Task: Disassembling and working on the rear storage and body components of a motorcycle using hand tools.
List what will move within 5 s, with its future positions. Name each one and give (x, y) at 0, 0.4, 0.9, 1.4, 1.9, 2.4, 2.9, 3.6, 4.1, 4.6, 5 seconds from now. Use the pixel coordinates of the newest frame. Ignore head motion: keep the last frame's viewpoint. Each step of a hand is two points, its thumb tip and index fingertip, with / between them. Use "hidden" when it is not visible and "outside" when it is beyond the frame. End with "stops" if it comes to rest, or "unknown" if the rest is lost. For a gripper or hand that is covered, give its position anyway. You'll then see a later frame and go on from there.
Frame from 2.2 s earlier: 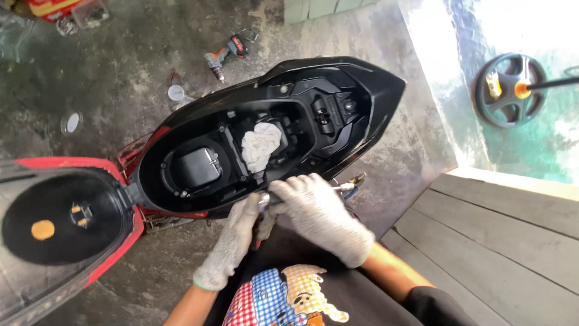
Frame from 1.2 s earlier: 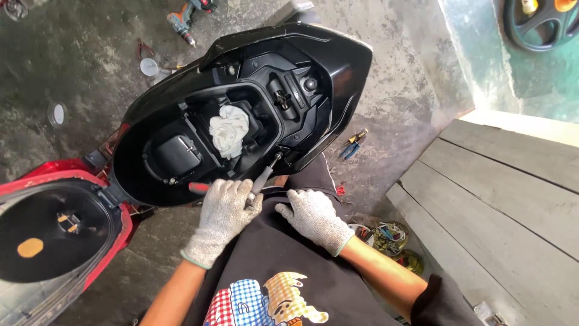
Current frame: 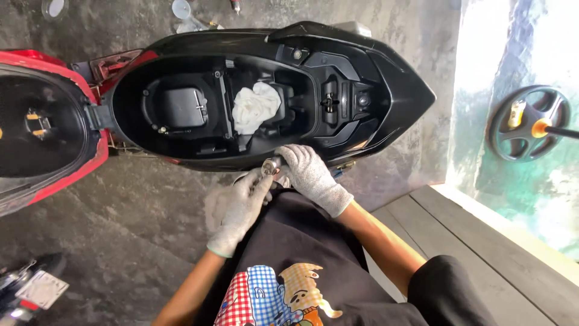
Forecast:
ratchet wrench with red and black handle: (269, 172) (267, 170) (270, 171) (271, 170) (264, 167) (246, 159) (245, 165) (252, 167) (258, 164) (274, 185) (285, 168)
left hand: (271, 180)/(276, 177) (266, 175)/(270, 176) (265, 175)/(262, 181) (264, 171)/(264, 186) (253, 168)/(268, 155) (254, 165)/(237, 154) (256, 173)/(239, 158) (230, 167)/(228, 162) (247, 161)/(246, 166) (281, 203)/(264, 197) (341, 161)/(329, 162)
right hand: (280, 172)/(280, 149) (280, 171)/(278, 151) (288, 172)/(282, 152) (288, 170)/(281, 151) (274, 184)/(275, 154) (264, 159)/(264, 149) (250, 165)/(251, 164) (265, 160)/(269, 161) (261, 166)/(264, 166) (261, 165)/(274, 164) (269, 160)/(274, 174)

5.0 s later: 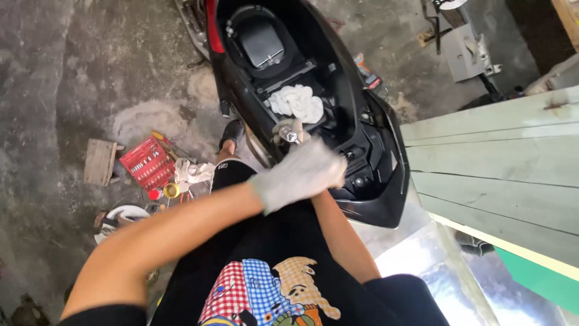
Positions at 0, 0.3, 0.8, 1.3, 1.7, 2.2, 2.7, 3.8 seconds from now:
ratchet wrench with red and black handle: (298, 143) (294, 122) (289, 158) (284, 116) (295, 143) (277, 115) hidden (331, 85)
left hand: (336, 182)/(327, 175) (327, 86)/(333, 83) (302, 196)/(310, 175) (279, 75)/(276, 79) (312, 190)/(315, 171) (263, 88)/(253, 98) (352, 128)/(345, 126) (345, 100)/(341, 83)
right hand: (293, 127)/(277, 139) (273, 147)/(282, 137) (271, 124)/(280, 121) (279, 137)/(290, 130) (275, 142)/(278, 132) (283, 141)/(285, 127) (279, 153)/(279, 143) (325, 100)/(349, 80)

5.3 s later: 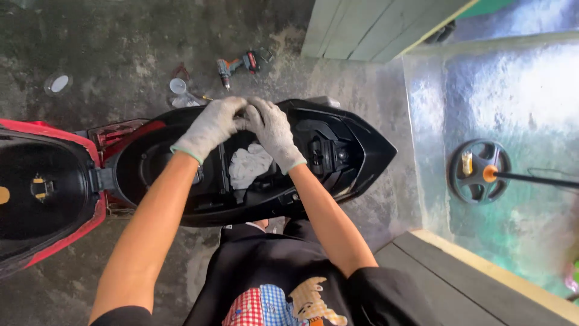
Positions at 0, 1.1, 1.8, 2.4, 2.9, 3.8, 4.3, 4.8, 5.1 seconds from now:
ratchet wrench with red and black handle: (241, 115) (244, 120) (246, 120) (266, 130) (294, 139) (251, 139) (266, 119) (273, 141) (272, 75)
left hand: (252, 122)/(250, 105) (252, 122)/(236, 125) (251, 126)/(242, 127) (267, 133)/(265, 145) (298, 139)/(281, 118) (254, 171)/(247, 144) (278, 54)/(276, 53) (306, 164)/(292, 141) (282, 54)/(265, 57)
right hand: (246, 114)/(251, 97) (252, 99)/(254, 112) (250, 99)/(256, 109) (251, 102)/(260, 115) (256, 126)/(246, 119) (253, 122)/(254, 110) (249, 129)/(259, 117) (248, 121)/(250, 113) (254, 133)/(261, 117)

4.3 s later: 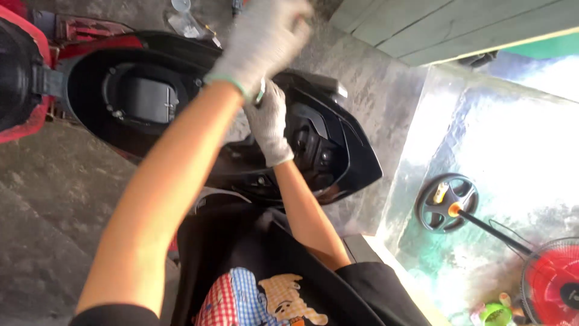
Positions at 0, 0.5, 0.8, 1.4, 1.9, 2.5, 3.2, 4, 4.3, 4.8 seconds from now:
ratchet wrench with red and black handle: (261, 91) (260, 122) (287, 41) (282, 102) (230, 95) (230, 107) (289, 157) (350, 157) (344, 156) (329, 162)
left hand: (302, 19)/(300, 16) (286, 164)/(280, 133) (307, 20)/(286, 14) (323, 113)/(310, 98) (199, 95)/(212, 98) (220, 145)/(234, 132) (277, 163)/(285, 152) (343, 150)/(359, 152) (336, 159)/(350, 152) (324, 170)/(318, 154)
right hand: (239, 93)/(255, 84) (240, 84)/(246, 76) (243, 100)/(259, 84) (236, 88)/(244, 84) (246, 91)/(252, 74) (251, 58)/(241, 43) (307, 155)/(317, 152) (342, 167)/(353, 164) (334, 173)/(340, 168) (331, 161)/(345, 156)

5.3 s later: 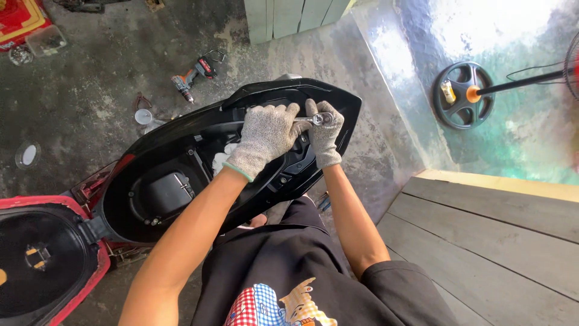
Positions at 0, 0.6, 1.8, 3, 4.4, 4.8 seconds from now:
ratchet wrench with red and black handle: (301, 120) (299, 115) (301, 120) (304, 120) (297, 131) (310, 111)
left hand: (309, 125)/(290, 116) (307, 120)/(287, 115) (303, 127)/(290, 128) (312, 125)/(293, 130) (308, 129)/(291, 137) (298, 109)/(299, 106)
right hand: (307, 103)/(313, 115) (336, 91)/(311, 108) (326, 94)/(309, 110) (311, 109)/(315, 113) (325, 187)/(321, 188) (343, 165)/(338, 160)

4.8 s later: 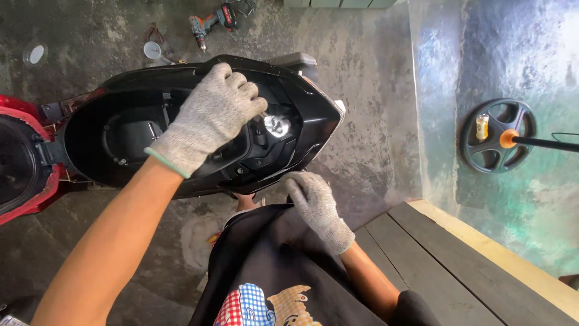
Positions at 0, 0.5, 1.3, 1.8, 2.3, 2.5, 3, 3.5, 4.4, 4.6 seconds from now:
ratchet wrench with red and black handle: (262, 116) (287, 148) (273, 93) (280, 148) (274, 89) (250, 120) (290, 123) (274, 136) (128, 107) (129, 104)
left hand: (248, 108)/(251, 105) (287, 158)/(295, 156) (278, 40)/(277, 49) (292, 202)/(291, 164) (264, 25)/(269, 36) (232, 101)/(228, 113) (289, 120)/(282, 141) (271, 141)/(281, 132) (146, 109)/(148, 104) (141, 107)/(140, 97)
right hand: (289, 185)/(288, 177) (279, 127)/(278, 104) (261, 120)/(271, 117) (256, 116)/(263, 109) (268, 123)/(274, 112) (267, 123)/(268, 109) (274, 127)/(272, 111) (270, 125)/(272, 109) (300, 125)/(307, 117) (312, 128)/(320, 117)

